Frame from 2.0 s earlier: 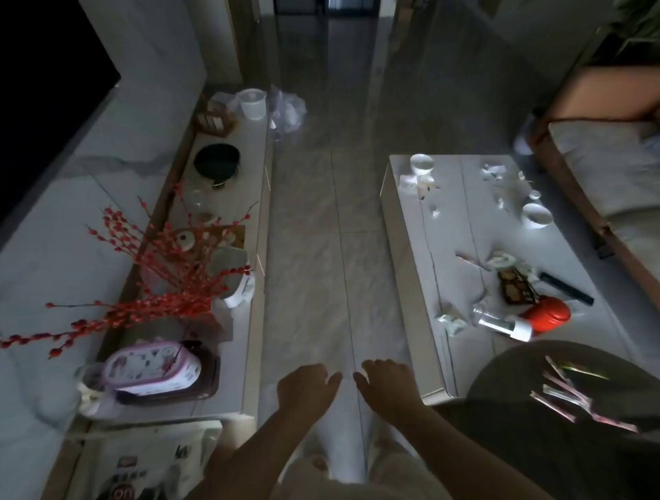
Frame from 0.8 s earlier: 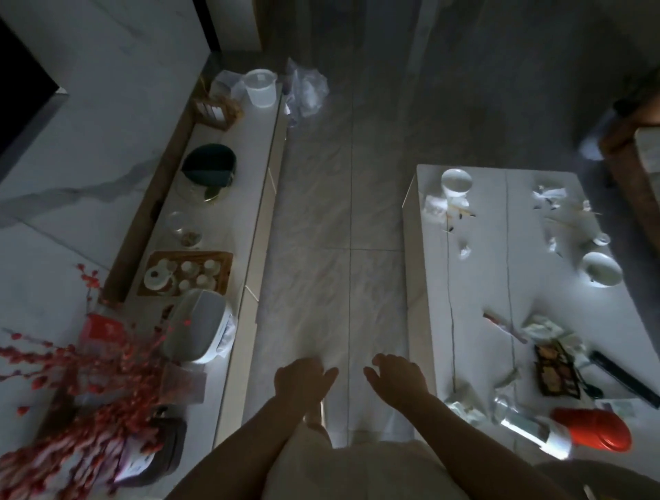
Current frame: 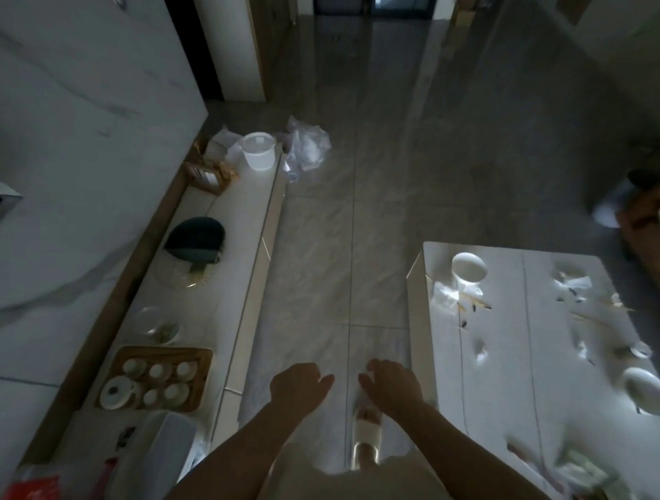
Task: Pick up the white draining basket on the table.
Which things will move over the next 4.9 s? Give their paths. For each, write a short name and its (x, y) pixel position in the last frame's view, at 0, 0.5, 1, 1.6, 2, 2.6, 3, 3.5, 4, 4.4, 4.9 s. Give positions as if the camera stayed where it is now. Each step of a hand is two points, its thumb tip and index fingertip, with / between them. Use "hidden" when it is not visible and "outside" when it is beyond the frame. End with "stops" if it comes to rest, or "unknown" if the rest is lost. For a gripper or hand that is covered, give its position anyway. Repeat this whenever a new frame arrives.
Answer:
left hand: (331, 370)/(317, 374) (344, 300)/(332, 310) (318, 234)/(310, 246) (296, 186)/(290, 197) (304, 155)/(299, 168) (285, 136)/(281, 149) (270, 124)/(266, 137) (262, 101)/(261, 112) (260, 123)/(255, 134) (254, 153)/(244, 161) (257, 155)/(255, 158)
right hand: (360, 369)/(367, 364) (369, 297)/(373, 296) (343, 230)/(349, 231) (319, 183)/(325, 187) (319, 155)/(323, 159) (300, 135)/(304, 141) (285, 118)/(290, 126) (274, 93)/(278, 99) (267, 113)/(271, 118) (268, 138)/(273, 137) (269, 135)/(269, 137)

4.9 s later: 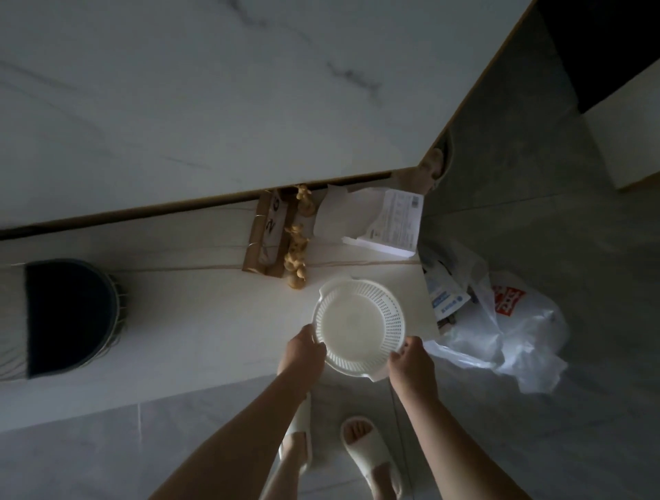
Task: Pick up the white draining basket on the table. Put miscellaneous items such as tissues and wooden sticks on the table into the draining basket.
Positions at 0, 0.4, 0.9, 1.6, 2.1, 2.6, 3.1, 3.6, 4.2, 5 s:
white draining basket: (359, 327) (314, 361) outside outside outside outside outside outside outside outside
left hand: (318, 345)/(321, 333) (281, 418)/(279, 400) outside outside outside outside outside outside outside outside
right hand: (397, 350)/(400, 344) (360, 370)/(364, 355) outside outside outside outside outside outside outside outside

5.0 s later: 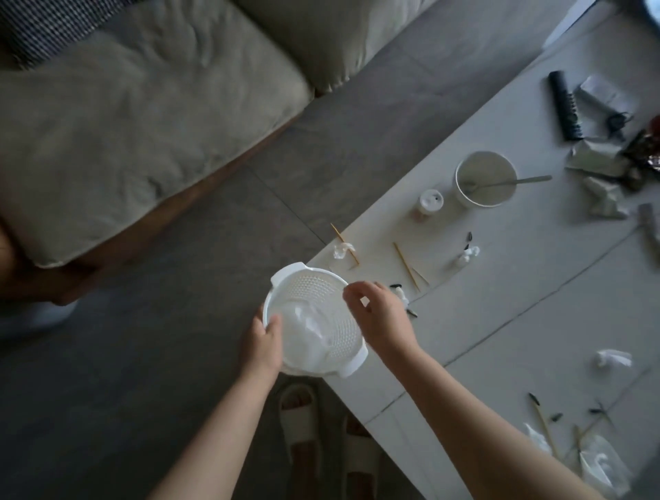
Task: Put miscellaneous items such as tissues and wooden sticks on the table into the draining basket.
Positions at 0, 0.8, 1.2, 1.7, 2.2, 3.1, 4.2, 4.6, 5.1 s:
white draining basket: (315, 321) (296, 301) (310, 302) (312, 305) (287, 304) (296, 302) (287, 320) (283, 308) (288, 304)
large crumpled white tissue: (306, 328) (305, 300) (312, 303) (315, 306) (289, 304) (302, 301) (289, 323) (288, 317) (289, 310)
small twisted tissue scrap: (342, 249) (349, 256) (336, 282) (314, 323) (284, 323) (294, 317) hidden hidden hidden
short wooden stick: (344, 244) (344, 244) (344, 244) (344, 244) (349, 253) (396, 262) (272, 324) (271, 312) (274, 306)
short wooden stick: (406, 266) (406, 266) (406, 266) (406, 266) (406, 266) (400, 256) (278, 328) (275, 313) (278, 308)
thin toothpick: (335, 275) (335, 275) (335, 275) (335, 275) (335, 275) (335, 275) (335, 275) (335, 275) (354, 276)
left hand: (276, 312)/(270, 312) (259, 291)/(265, 283) (274, 297)/(275, 286) (275, 296)/(278, 291) (249, 301)/(252, 291) (260, 296)/(265, 293) (248, 319)/(252, 312) (245, 304)/(250, 297) (250, 297)/(254, 294)
right hand: (346, 291)/(342, 290) (348, 255)/(346, 253) (361, 272)/(364, 266) (397, 284)/(398, 288) (361, 268)/(360, 263) (407, 268)/(408, 269) (352, 288)/(347, 286) (338, 276)/(341, 269) (356, 275)/(357, 272)

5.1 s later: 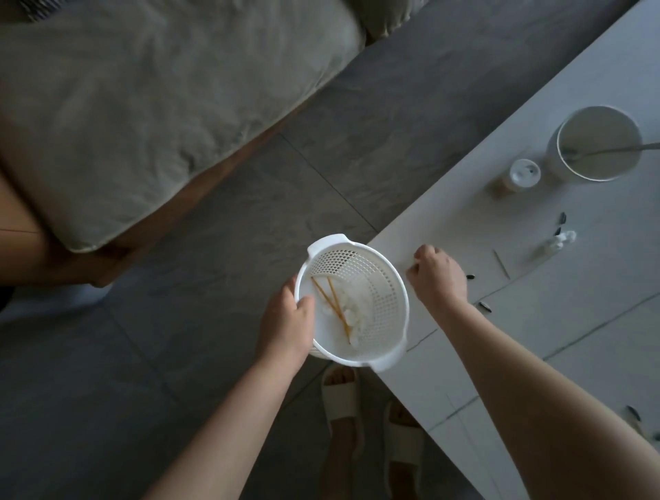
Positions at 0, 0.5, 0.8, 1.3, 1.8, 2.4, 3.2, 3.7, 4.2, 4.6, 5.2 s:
white draining basket: (352, 303) (399, 296) (418, 296) (484, 309) (510, 291) (568, 323) (625, 433) (649, 446) (643, 439) (616, 425) outside
large crumpled white tissue: (349, 307) (403, 297) (422, 297) (484, 310) (512, 294) (569, 323) hidden hidden hidden hidden hidden
small tissue wad: (561, 240) (561, 240) (561, 240) (561, 240) (566, 245) (654, 307) (614, 422) (639, 438) hidden hidden hidden
flat translucent white tissue: outside outside outside outside outside outside outside outside (604, 438) (580, 426) (630, 420)
crumpled white tissue: (632, 464) (632, 464) (632, 464) (632, 464) (632, 464) (632, 464) (632, 464) (632, 464) (632, 464) (628, 451) outside
short wooden stick: (330, 301) (380, 291) (398, 290) (456, 305) (483, 282) (536, 313) (596, 407) (619, 418) hidden hidden hidden
short wooden stick: (339, 307) (404, 295) (427, 295) (502, 316) (536, 291) (608, 330) outside outside hidden hidden hidden
thin toothpick: (501, 264) (501, 259) (498, 264) (563, 272) hidden hidden hidden hidden hidden hidden hidden
left hand: (307, 295)/(312, 291) (358, 285)/(358, 275) (377, 283)/(377, 269) (446, 291)/(438, 276) (472, 270)/(469, 256) (526, 299)/(521, 289) (604, 403)/(586, 371) (633, 415)/(618, 386) (625, 414)/(613, 378) (595, 396)/(585, 368) (657, 382)/(628, 358)
right hand: (421, 264)/(420, 260) (517, 262)/(509, 261) (515, 274)/(511, 270) (547, 275)/(544, 269) (561, 249)/(566, 228) (655, 301)/(658, 307) outside outside outside (656, 462)/(639, 454) outside

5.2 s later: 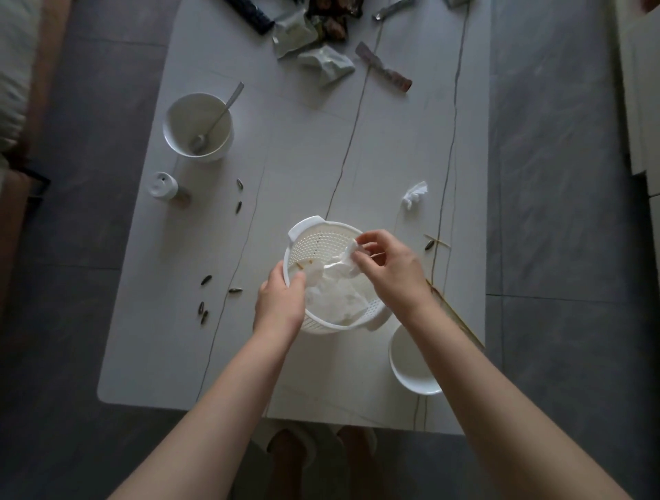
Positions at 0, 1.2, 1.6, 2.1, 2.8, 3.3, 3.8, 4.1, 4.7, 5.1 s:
white draining basket: (336, 275) (328, 256) (334, 267) (324, 292) (306, 292) (307, 291) (288, 298) (303, 290) (308, 282) (306, 286)
flat translucent white tissue: (335, 298) (329, 277) (334, 289) (325, 314) (305, 316) (305, 315) (290, 322) (305, 314) (312, 302) (310, 312)
crumpled white tissue: (343, 263) (332, 249) (338, 257) (330, 281) (308, 282) (300, 282) (290, 283) (303, 275) (309, 266) (303, 273)
small crumpled tissue: (415, 194) (390, 216) hidden hidden hidden hidden hidden hidden hidden hidden
thin toothpick: (438, 241) (438, 241) (438, 241) (438, 241) (438, 241) (438, 241) (438, 241) (439, 240) (440, 238) (324, 277)
long wooden chopstick: (456, 314) hidden hidden (440, 295) (409, 299) (375, 279) (298, 293) (312, 285) (320, 274) (316, 280)
long wooden chopstick: (404, 291) (404, 291) (404, 291) (404, 291) (405, 299) (375, 281) (299, 295) (313, 289) (319, 279) (317, 284)
left hand: (301, 270)/(297, 261) (286, 250)/(285, 246) (295, 258)/(290, 254) (288, 283)/(283, 273) (265, 283)/(262, 272) (266, 279)/(262, 276) (246, 286)/(245, 283) (259, 280)/(256, 275) (266, 273)/(268, 268) (265, 279)/(265, 273)
right hand: (353, 248)/(354, 241) (388, 213)/(392, 211) (402, 256)/(401, 247) (439, 293)/(433, 291) (399, 287)/(392, 279) (338, 271)/(327, 270) (348, 277)/(349, 274) (411, 249)/(412, 243) (435, 248)/(441, 245) (325, 280)/(317, 273)

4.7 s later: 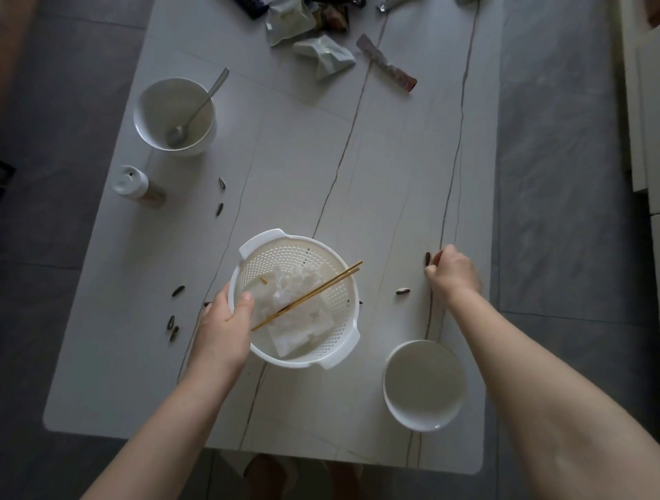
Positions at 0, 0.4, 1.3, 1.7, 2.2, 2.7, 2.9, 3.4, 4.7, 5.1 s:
white draining basket: (294, 300) (292, 306) (279, 312) (234, 327) (133, 365) (79, 376) (82, 370) (85, 364) (77, 356) (63, 397)
flat translucent white tissue: (298, 325) (295, 336) (282, 341) (237, 358) (140, 399) (87, 409) (89, 402) (84, 401) (78, 387) (66, 431)
crumpled white tissue: (296, 281) (289, 290) (278, 299) (232, 313) (131, 354) (76, 365) (79, 358) (78, 351) (70, 339) (54, 382)
thin toothpick: (441, 253) (312, 297) hidden hidden hidden hidden hidden hidden hidden hidden
long wooden chopstick: (307, 295) (304, 302) (292, 309) (247, 324) (150, 359) (96, 369) (98, 364) (99, 356) (90, 346) (79, 384)
long wooden chopstick: (307, 298) (303, 305) (289, 314) (240, 330) (138, 368) (76, 379) (77, 374) (73, 367) (67, 350) (56, 392)
dark sunflower seed: (427, 259) (427, 259) (407, 267) (345, 297) (317, 299) hidden hidden hidden hidden hidden
dark sunflower seed: (402, 292) (402, 292) (400, 292) (341, 307) (311, 308) hidden hidden hidden hidden hidden
dark sunflower seed: (365, 297) (365, 297) (365, 297) (343, 301) (314, 306) hidden hidden hidden hidden hidden
left hand: (245, 289)/(249, 282) (243, 297)/(244, 289) (228, 295)/(233, 289) (174, 312)/(185, 306) (57, 364)/(75, 359) outside/(19, 370) outside/(23, 364) (2, 368)/(25, 354) outside/(12, 347) outside
right hand: (436, 263)/(443, 260) (313, 300)/(305, 291) (397, 292)/(409, 267) (339, 311)/(345, 294) (308, 315)/(316, 296) (264, 296)/(267, 276) (299, 300)/(307, 286) (234, 298)/(238, 280) (222, 292)/(202, 261) (183, 313)/(157, 292)

